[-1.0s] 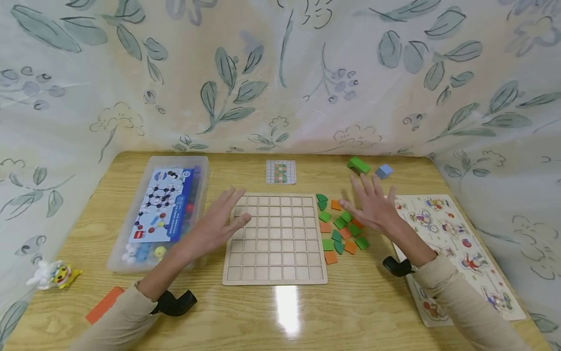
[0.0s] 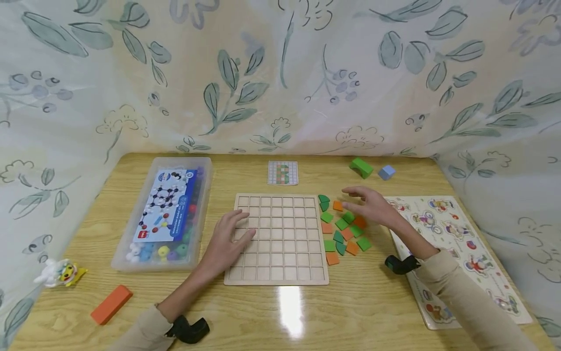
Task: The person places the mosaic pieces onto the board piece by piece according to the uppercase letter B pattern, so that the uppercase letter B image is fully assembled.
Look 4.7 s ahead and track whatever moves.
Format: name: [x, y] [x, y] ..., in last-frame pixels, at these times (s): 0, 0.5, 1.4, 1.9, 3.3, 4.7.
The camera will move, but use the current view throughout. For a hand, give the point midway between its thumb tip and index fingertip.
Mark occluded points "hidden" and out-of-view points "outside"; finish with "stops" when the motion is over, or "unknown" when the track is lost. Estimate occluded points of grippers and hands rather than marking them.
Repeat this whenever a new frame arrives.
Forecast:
orange square tile: [337, 206] [337, 206] [337, 206] [337, 206] [339, 206] [312, 202]
right hand: [345, 198] [339, 202] [337, 203] [337, 203] [338, 204] [312, 204]

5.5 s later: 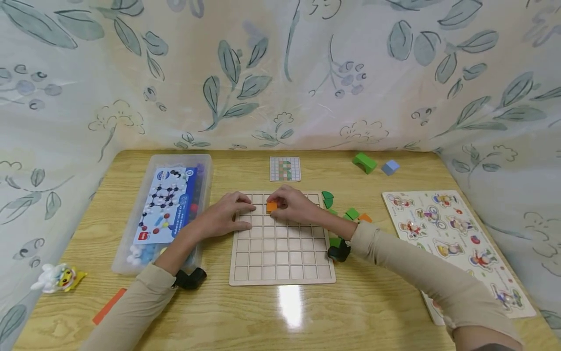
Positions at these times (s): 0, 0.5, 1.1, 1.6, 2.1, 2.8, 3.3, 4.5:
right hand: [271, 210] [267, 211] [268, 211] [281, 215] [354, 216] [363, 214] [360, 212] [354, 213]

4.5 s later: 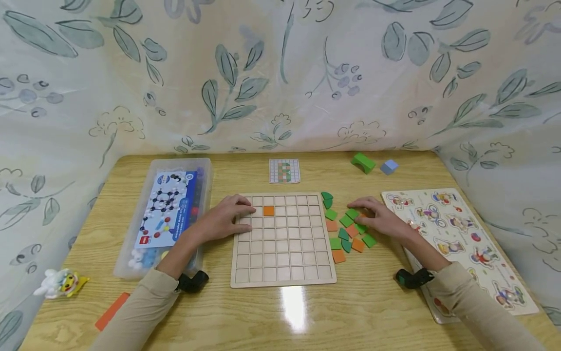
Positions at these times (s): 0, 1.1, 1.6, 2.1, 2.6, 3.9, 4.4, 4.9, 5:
light green square tile: [352, 214] [353, 209] [295, 214] [281, 209] stops
right hand: [354, 213] [356, 211] [297, 217] [281, 212] stops

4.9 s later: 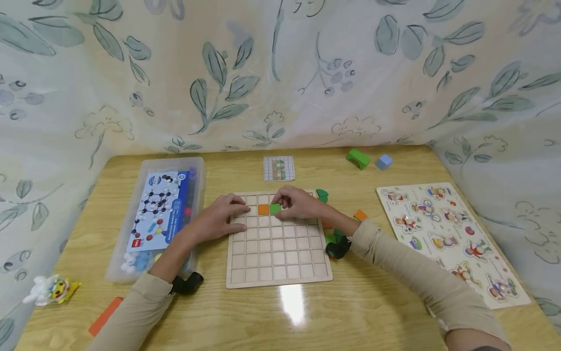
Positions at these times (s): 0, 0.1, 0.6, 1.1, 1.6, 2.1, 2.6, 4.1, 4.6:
dark green quarter-circle tile: [322, 192] [322, 192] [322, 192] [321, 192] [321, 192] [322, 191] [311, 193] [286, 206] [285, 207]
right hand: [276, 210] [276, 211] [288, 193] [317, 186] [320, 193] [321, 193] [311, 193] [286, 209] [286, 210]

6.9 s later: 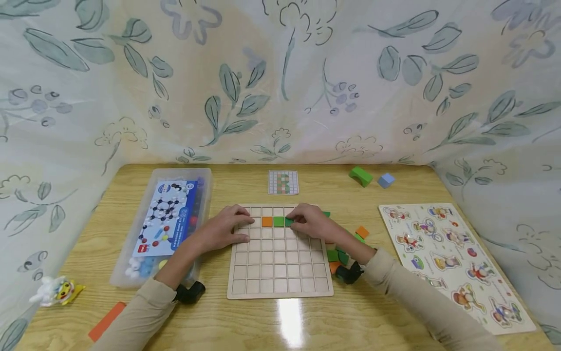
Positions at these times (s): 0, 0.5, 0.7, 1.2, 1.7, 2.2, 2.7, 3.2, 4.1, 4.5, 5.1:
light green square tile: hidden hidden hidden [328, 226] [328, 226] [328, 226] [329, 225] [328, 224] [275, 234] [269, 233] [268, 232]
right hand: [291, 223] [295, 220] [308, 218] [329, 228] [331, 227] [332, 226] [330, 227] [330, 227] [275, 239] [269, 235] [268, 234]

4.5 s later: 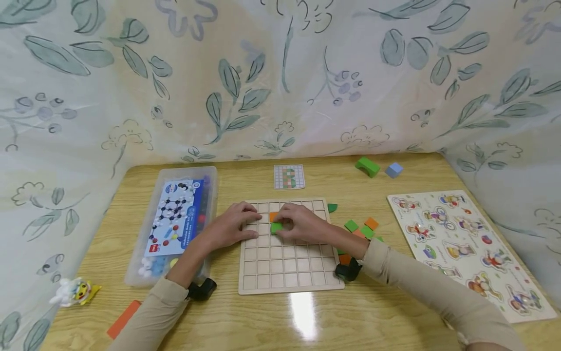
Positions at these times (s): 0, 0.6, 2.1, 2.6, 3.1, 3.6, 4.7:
right hand: [276, 231] [275, 229] [275, 230] [275, 228] [296, 228] [332, 225] [371, 224]

